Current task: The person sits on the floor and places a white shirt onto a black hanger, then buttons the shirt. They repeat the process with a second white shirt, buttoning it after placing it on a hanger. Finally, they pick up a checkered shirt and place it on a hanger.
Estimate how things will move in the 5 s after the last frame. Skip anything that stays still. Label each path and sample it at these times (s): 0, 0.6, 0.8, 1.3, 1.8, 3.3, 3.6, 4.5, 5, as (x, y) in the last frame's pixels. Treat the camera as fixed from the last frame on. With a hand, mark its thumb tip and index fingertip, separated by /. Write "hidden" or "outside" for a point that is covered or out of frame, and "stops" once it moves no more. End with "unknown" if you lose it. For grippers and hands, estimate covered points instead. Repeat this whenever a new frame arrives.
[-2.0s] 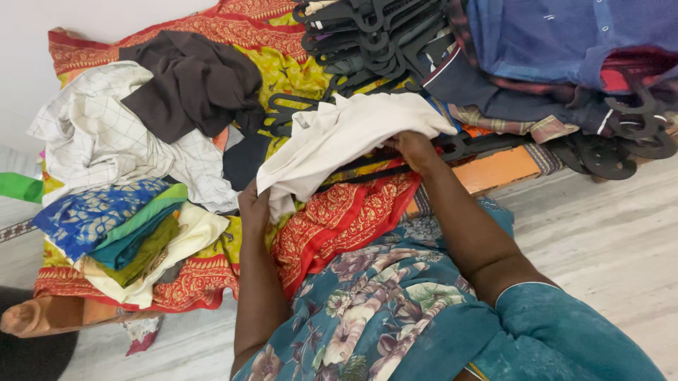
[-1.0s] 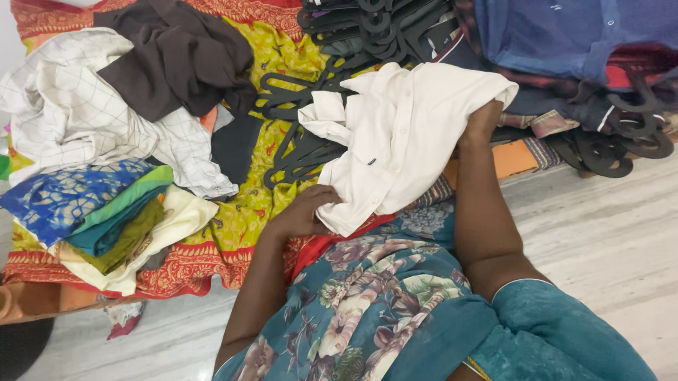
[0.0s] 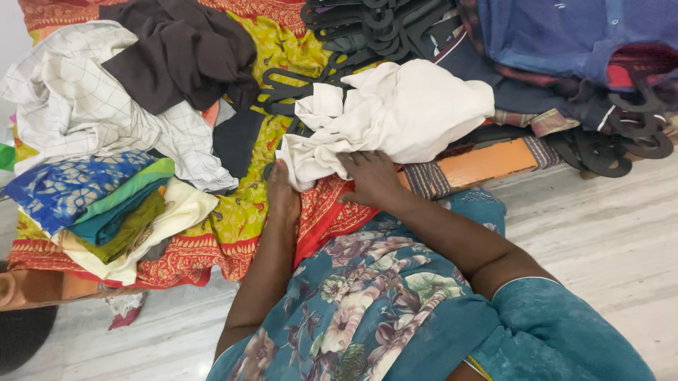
white shirt: (387, 116) (386, 131) (390, 118) (384, 126) hidden (312, 143) (309, 152) (306, 140) (306, 132)
black plastic hanger: hidden hidden hidden hidden hidden hidden hidden (421, 145) (432, 123)
left hand: (280, 160)/(289, 152) (314, 179)/(281, 145) (304, 169)/(279, 150) (307, 169)/(314, 151) unknown
right hand: (341, 195)/(342, 158) (419, 123)/(405, 123) (451, 115)/(435, 105) (347, 212)/(336, 195) (394, 158)/(390, 149) (406, 99)/(407, 95) (404, 144)/(403, 141) (421, 129)/(429, 119) (423, 136)/(420, 115)

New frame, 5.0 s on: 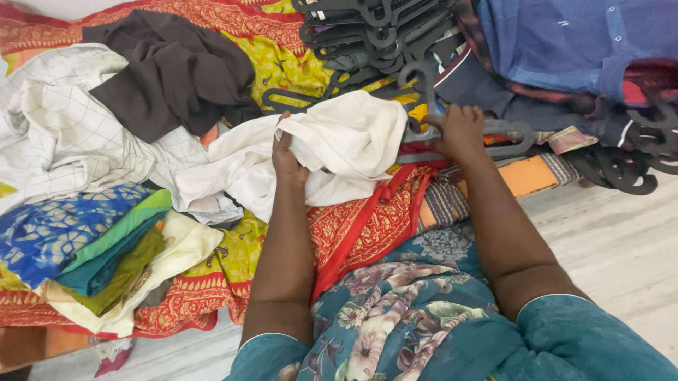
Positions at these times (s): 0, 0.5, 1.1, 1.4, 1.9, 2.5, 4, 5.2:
white shirt: (307, 148) (312, 148) (313, 143) (310, 146) (300, 154) (301, 151) (295, 151) (315, 168)
black plastic hanger: (440, 132) (475, 130) (577, 93) (548, 94) (510, 130) (463, 150) (366, 138) (341, 137)
left hand: (290, 128)/(290, 113) (333, 137)/(321, 114) (336, 129)/(328, 107) (349, 133)/(344, 116) (353, 145)/(351, 134) (355, 162)/(351, 132) (288, 169)/(310, 148) (371, 182)/(373, 171)
right hand: (431, 146)/(427, 124) (457, 139)/(458, 121) (576, 76)/(570, 75) (509, 115)/(491, 99) (425, 145)/(439, 125) (400, 147)/(412, 132) (380, 151)/(380, 126) (376, 174)/(377, 167)

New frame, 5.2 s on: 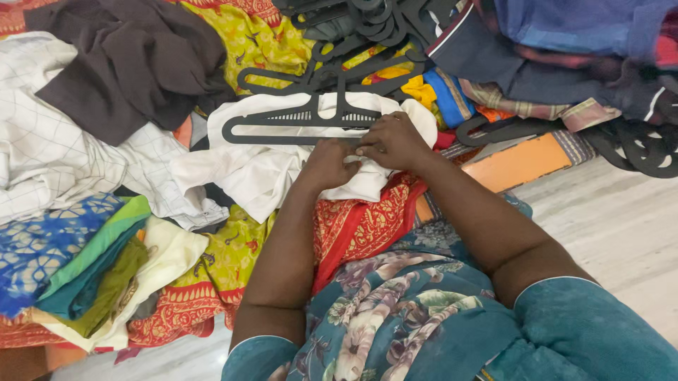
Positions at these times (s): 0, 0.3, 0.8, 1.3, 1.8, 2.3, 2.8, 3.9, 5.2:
left hand: (358, 165)/(360, 153) (356, 164)/(360, 150) (356, 153)/(358, 145) (354, 145)/(355, 136) (356, 141)/(359, 133) (364, 153)/(362, 151) (361, 150)/(358, 153) (359, 150)/(360, 133) (355, 167)/(352, 154)
right hand: (363, 155)/(364, 147) (364, 164)/(364, 149) (371, 149)/(365, 141) (369, 143)/(368, 137) (368, 127)/(378, 151) (371, 121)/(385, 146) (378, 125)/(395, 149) (371, 143)/(376, 160) (433, 82)/(428, 97)

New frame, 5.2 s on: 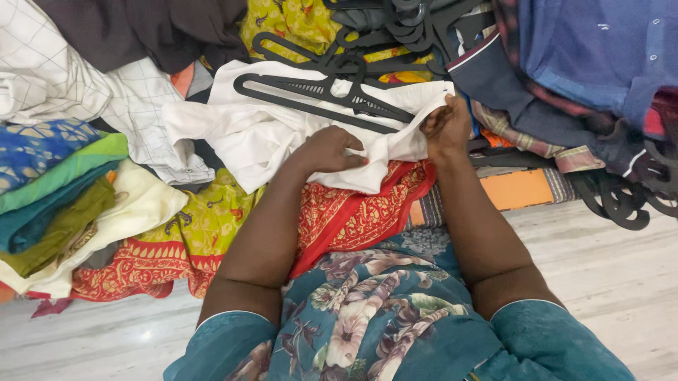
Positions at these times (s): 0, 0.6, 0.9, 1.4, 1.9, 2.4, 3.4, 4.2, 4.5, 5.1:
left hand: (360, 160)/(358, 147) (353, 127)/(352, 130) (372, 145)/(365, 139) (345, 121)/(333, 130) (355, 122)/(348, 125) (369, 138)/(363, 137) (369, 132)/(362, 136) (369, 133)/(360, 138) (372, 136)/(366, 138) (372, 136)/(366, 138)
right hand: (450, 97)/(442, 111) (412, 131)/(403, 127) (399, 141)/(394, 134) (398, 134)/(403, 118) (396, 128)/(393, 123) (381, 144)/(375, 134) (382, 140)/(378, 132) stops

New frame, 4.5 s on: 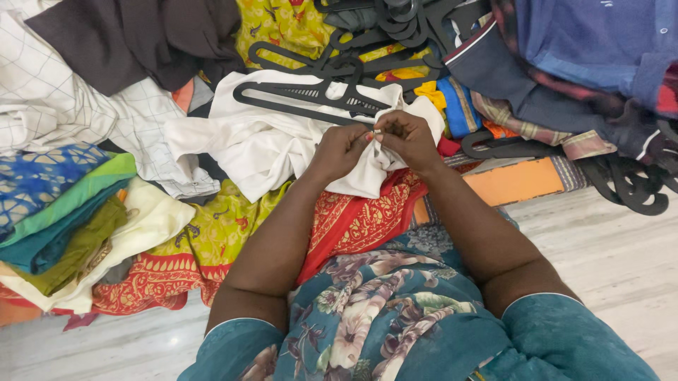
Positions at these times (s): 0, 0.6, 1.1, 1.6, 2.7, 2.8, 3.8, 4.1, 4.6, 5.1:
white shirt: (297, 138) (295, 138) (295, 138) (298, 138) (298, 139) (298, 139) (309, 140) (300, 139) (313, 130) (334, 143)
black plastic hanger: (334, 101) (334, 101) (334, 101) (334, 101) (334, 101) (334, 101) (334, 101) (335, 101) (344, 66) (382, 105)
left hand: (371, 136)/(365, 139) (371, 136)/(366, 138) (371, 137)/(371, 137) (368, 137)/(369, 135) (366, 143)/(366, 134) (368, 144)/(366, 133) (379, 195)/(374, 185) (383, 192)/(390, 181) (373, 183)/(378, 175) (354, 179)/(358, 173)
right hand: (379, 139)/(379, 128) (382, 139)/(380, 128) (377, 142)/(379, 128) (372, 144)/(374, 124) (378, 140)/(381, 110) (378, 142)/(381, 111) (405, 98)/(405, 89) (345, 89)/(354, 60) (368, 52)/(368, 43) (429, 102)/(426, 92)

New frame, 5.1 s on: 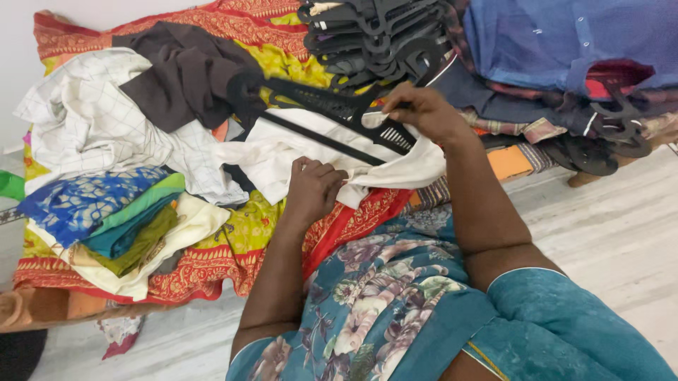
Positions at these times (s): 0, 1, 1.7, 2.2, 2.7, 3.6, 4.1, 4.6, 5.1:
white shirt: (323, 153) (315, 142) (318, 141) (316, 143) (314, 143) (322, 156) (323, 153) (325, 156) (319, 155)
black plastic hanger: (355, 122) (313, 163) (313, 163) (313, 163) (313, 163) (321, 164) (318, 169) (344, 132) (360, 131)
left hand: (342, 181)/(344, 176) (338, 188)/(340, 183) (338, 178)/(337, 173) (340, 179)/(342, 178) (343, 189)/(347, 182) (317, 191)/(312, 195) (327, 198)/(311, 192) (286, 166)/(283, 159) (259, 157)/(261, 148)
right hand: (392, 117)/(388, 110) (351, 188)/(344, 175) (343, 188)/(349, 181) (350, 181)/(351, 175) (351, 186)/(351, 185) (356, 151)/(348, 140) (325, 149)/(324, 120) (356, 104)/(361, 76) (385, 109)/(405, 82)

